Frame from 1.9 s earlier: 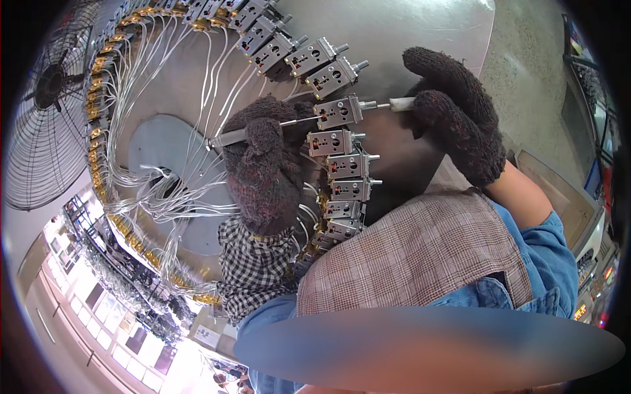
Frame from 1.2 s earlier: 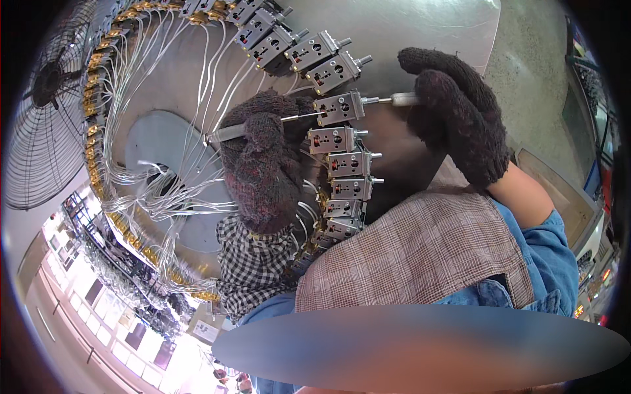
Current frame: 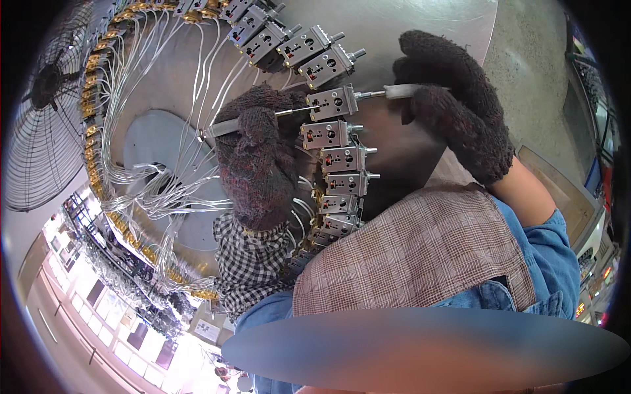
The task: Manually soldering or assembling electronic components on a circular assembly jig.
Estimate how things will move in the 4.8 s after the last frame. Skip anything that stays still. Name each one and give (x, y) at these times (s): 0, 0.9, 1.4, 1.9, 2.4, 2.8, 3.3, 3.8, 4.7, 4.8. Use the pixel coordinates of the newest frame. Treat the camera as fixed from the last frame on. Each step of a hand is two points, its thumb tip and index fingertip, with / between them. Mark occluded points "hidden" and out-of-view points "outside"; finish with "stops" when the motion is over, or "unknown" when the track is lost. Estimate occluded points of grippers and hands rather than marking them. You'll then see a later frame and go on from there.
metal-handled precision screwdriver: (242, 123) (243, 129) (241, 161) (238, 154) (240, 149) (244, 146) (243, 146) (260, 183) (273, 177) (272, 176)
white-handled screwdriver: (403, 91) (407, 90) (401, 133) (396, 131) (399, 130) (404, 129) (402, 129) (425, 143) (424, 161) (424, 160)
left hand: (244, 115)/(269, 94) (267, 125)/(268, 100) (249, 157)/(252, 127) (252, 146)/(259, 123) (253, 141)/(261, 115) (256, 138)/(265, 112) (259, 139)/(265, 113) (279, 179)/(275, 139) (288, 181)/(294, 145) (290, 176)/(294, 144)
right hand: (431, 80)/(408, 45) (433, 80)/(414, 46) (427, 126)/(415, 88) (422, 120)/(403, 99) (424, 124)/(405, 100) (430, 126)/(414, 93) (426, 120)/(407, 99) (447, 143)/(435, 108) (443, 166)/(433, 127) (442, 165)/(434, 125)

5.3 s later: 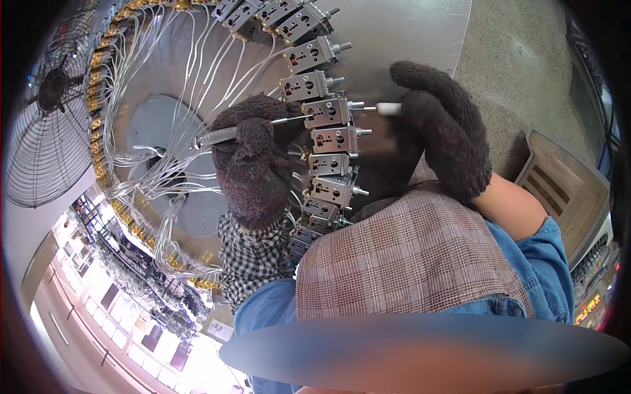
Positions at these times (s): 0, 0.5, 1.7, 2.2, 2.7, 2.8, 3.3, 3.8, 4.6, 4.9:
metal-handled precision screwdriver: (238, 132) (238, 131) (239, 129) (240, 130) (242, 128) (243, 129) (241, 129) (250, 156) (252, 147) (252, 145)
white-handled screwdriver: (392, 108) (392, 107) (392, 105) (394, 105) (394, 104) (394, 105) (393, 104) (409, 126) (397, 130) (397, 131)
left hand: (253, 125)/(263, 106) (252, 124)/(260, 104) (257, 125)/(261, 102) (259, 125)/(263, 104) (257, 126)/(262, 102) (258, 125)/(262, 103) (255, 126)/(260, 100) (263, 152)/(262, 128) (266, 145)/(274, 124) (248, 143)/(270, 125)
right hand: (421, 99)/(404, 69) (420, 96)/(399, 74) (417, 92)/(394, 74) (419, 91)/(397, 74) (420, 92)/(400, 68) (417, 86)/(397, 70) (416, 87)/(397, 66) (428, 119)/(415, 88) (421, 126)/(406, 94) (421, 128)/(406, 98)

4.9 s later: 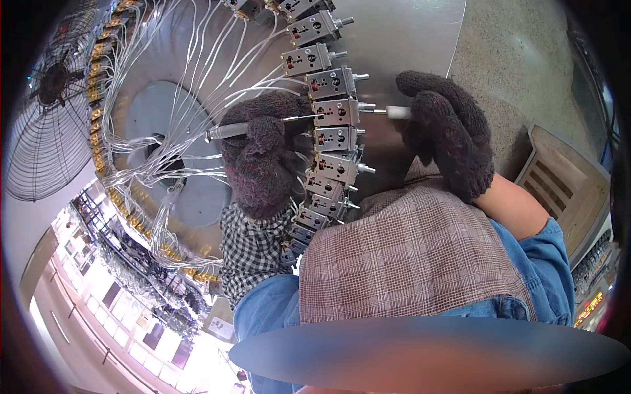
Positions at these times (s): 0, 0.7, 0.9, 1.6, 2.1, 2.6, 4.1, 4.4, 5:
metal-handled precision screwdriver: (250, 127) (256, 126) (248, 123) (248, 124) (249, 125) (226, 112) (147, 32) (100, 139) (156, 211)
white-handled screwdriver: (402, 112) (400, 107) (401, 108) (400, 107) (397, 110) (384, 85) outside outside outside
left hand: (245, 124)/(269, 107) (241, 126)/(264, 110) (259, 122)/(271, 103) (256, 124)/(267, 103) (262, 121)/(270, 103) (235, 105)/(253, 93) (152, 20)/(163, 13) (106, 120)/(117, 112) (165, 198)/(154, 192)
right hand: (427, 108)/(410, 80) (426, 87)/(401, 82) (427, 92)/(405, 75) (420, 103)/(405, 71) (420, 98)/(400, 82) (402, 79)/(384, 54) outside outside outside

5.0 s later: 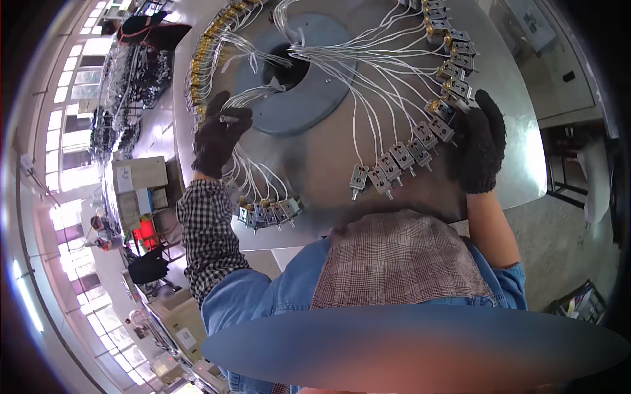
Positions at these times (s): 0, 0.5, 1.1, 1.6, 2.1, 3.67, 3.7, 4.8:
metal-handled precision screwdriver: (230, 119) (189, 92) (222, 76) (242, 40) (389, 64) (390, 53) stops
white-handled screwdriver: (464, 106) (471, 98) (460, 86) (464, 66) (471, 74) (476, 116) stops
bunch of thermostats with capillary tubes: (240, 195) (240, 195) (245, 184) (275, 186) (315, 185) stops
left hand: (244, 122)/(242, 108) (209, 98)/(217, 79) (245, 77)/(245, 71) (263, 70)/(265, 58) (402, 77)/(413, 63) (404, 52)/(415, 54) stops
right hand: (476, 112)/(476, 96) (481, 105)/(483, 88) (478, 92)/(474, 78) (484, 74)/(478, 61) (487, 82)/(483, 68) (492, 120)/(488, 105) (492, 120)/(488, 105) (482, 113)/(484, 96)

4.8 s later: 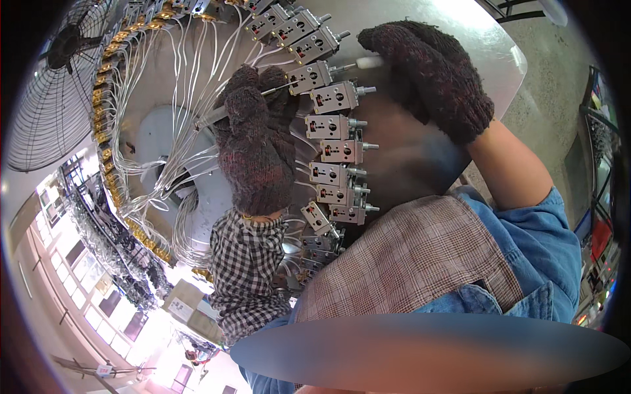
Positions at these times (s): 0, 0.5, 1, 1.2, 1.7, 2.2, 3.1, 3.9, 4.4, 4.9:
metal-handled precision screwdriver: (231, 108) (230, 106) (229, 107) (227, 108) (229, 107) (226, 110) (243, 124) (244, 121) stops
white-handled screwdriver: (373, 62) (376, 60) (376, 60) (373, 64) (376, 61) (372, 61) (400, 87) stops
left hand: (243, 97)/(253, 69) (238, 102)/(246, 68) (237, 101)/(243, 70) (233, 105)/(243, 72) (237, 99)/(244, 70) (233, 103)/(243, 69) (251, 110)/(284, 87) (250, 102)/(297, 90) (258, 107)/(291, 87) (253, 101)/(299, 90)
right hand: (383, 56)/(368, 32) (404, 44)/(382, 30) (393, 31)/(372, 18) (408, 30)/(378, 28) (379, 47)/(371, 18) (402, 46)/(379, 29) (418, 77)/(412, 42) (423, 77)/(406, 51) (424, 76)/(408, 43) (425, 70)/(415, 37)

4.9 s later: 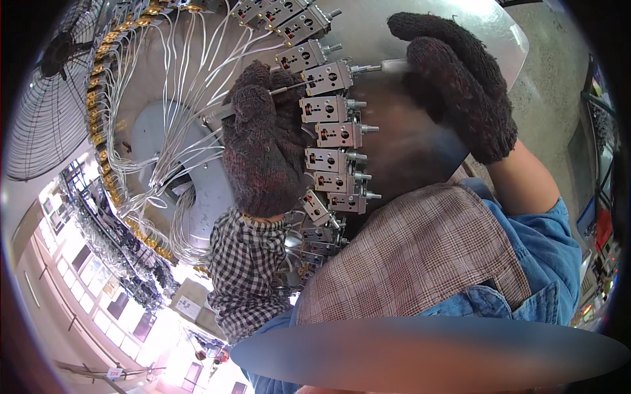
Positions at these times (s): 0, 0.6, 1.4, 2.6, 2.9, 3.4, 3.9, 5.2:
metal-handled precision screwdriver: (240, 106) (241, 107) (230, 124) (233, 131) (234, 131) (236, 127) stops
white-handled screwdriver: (398, 66) (396, 68) (409, 71) (383, 112) (384, 112) (383, 108) (385, 107) (388, 105)
left hand: (245, 85)/(292, 73) (255, 95)/(279, 75) (230, 118)/(243, 83) (239, 125)/(252, 92) (239, 126)/(252, 95) (250, 122)/(257, 92) (244, 119)/(260, 86) (247, 116)/(260, 90)
right hand: (421, 44)/(408, 14) (425, 56)/(409, 32) (431, 72)/(418, 33) (398, 122)/(393, 83) (402, 119)/(397, 79) (395, 123)/(389, 94) (404, 110)/(395, 73) (409, 105)/(401, 62)

